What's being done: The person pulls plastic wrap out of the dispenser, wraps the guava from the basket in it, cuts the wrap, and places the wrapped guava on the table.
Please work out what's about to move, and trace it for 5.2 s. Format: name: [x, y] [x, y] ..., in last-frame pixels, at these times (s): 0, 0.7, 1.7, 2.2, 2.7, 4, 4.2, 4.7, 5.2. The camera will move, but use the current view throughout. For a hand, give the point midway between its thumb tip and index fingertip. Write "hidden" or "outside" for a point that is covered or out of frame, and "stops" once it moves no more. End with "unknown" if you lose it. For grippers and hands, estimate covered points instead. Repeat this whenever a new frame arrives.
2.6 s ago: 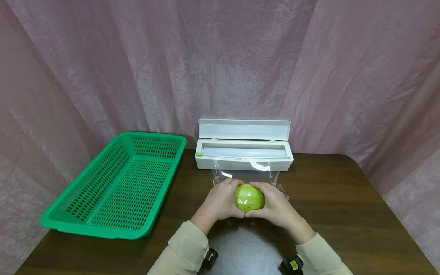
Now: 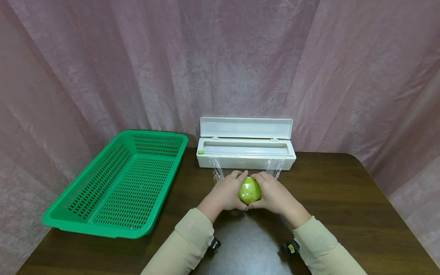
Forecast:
green guava: [250, 190] [251, 188] [249, 186] [248, 184] [250, 181] [248, 182] [248, 183] [248, 187] [248, 190]
right hand: [246, 192] [247, 191] [245, 186] [244, 184] [245, 181] [245, 182] [245, 184] [245, 188] [246, 190]

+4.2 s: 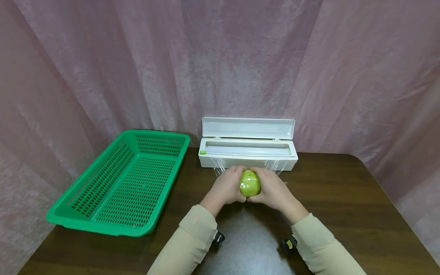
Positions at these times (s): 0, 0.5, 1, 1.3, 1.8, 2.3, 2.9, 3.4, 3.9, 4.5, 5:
green guava: [250, 183] [250, 187] [250, 190] [250, 193] [252, 196] [252, 198] [252, 193] [252, 191] [252, 189] [252, 187] [251, 184]
left hand: [243, 183] [244, 187] [245, 190] [245, 193] [246, 197] [246, 199] [248, 190] [245, 191] [246, 188] [246, 187] [246, 182]
right hand: [246, 184] [247, 188] [247, 191] [248, 194] [248, 197] [247, 200] [247, 193] [245, 191] [246, 187] [246, 188] [245, 184]

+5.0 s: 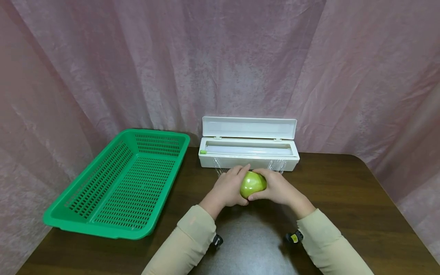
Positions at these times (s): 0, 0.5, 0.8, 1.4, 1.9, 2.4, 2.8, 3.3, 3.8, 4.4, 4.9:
green guava: [252, 185] [254, 184] [253, 183] [252, 186] [252, 191] [253, 198] [252, 195] [252, 189] [249, 186] [248, 188] [243, 186]
left hand: [247, 183] [245, 184] [245, 183] [245, 187] [245, 192] [246, 199] [245, 195] [247, 187] [244, 181] [239, 175] [229, 166]
right hand: [247, 185] [248, 182] [248, 182] [249, 185] [249, 192] [249, 197] [249, 194] [249, 187] [248, 184] [251, 181] [246, 177]

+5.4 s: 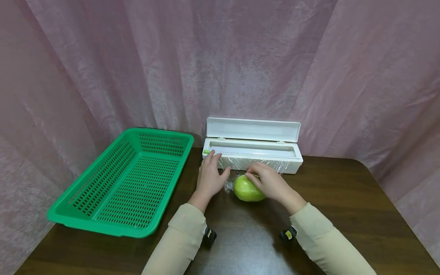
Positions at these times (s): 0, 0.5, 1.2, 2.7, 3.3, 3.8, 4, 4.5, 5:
clear plastic wrap sheet: [245, 170] [238, 169] [235, 169] [274, 178] stops
left hand: [223, 160] [217, 153] [213, 150] stops
right hand: [244, 175] [238, 171] [232, 165] [211, 151] [207, 153] [208, 153] [212, 153] [215, 153] [216, 154]

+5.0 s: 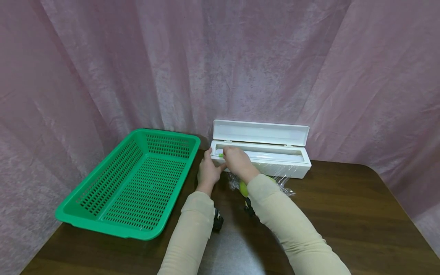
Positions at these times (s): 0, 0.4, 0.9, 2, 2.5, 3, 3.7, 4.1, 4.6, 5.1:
small green cutter slider: [221, 155] [222, 156] [223, 156] [224, 156] [224, 156] [225, 156] [228, 156] stops

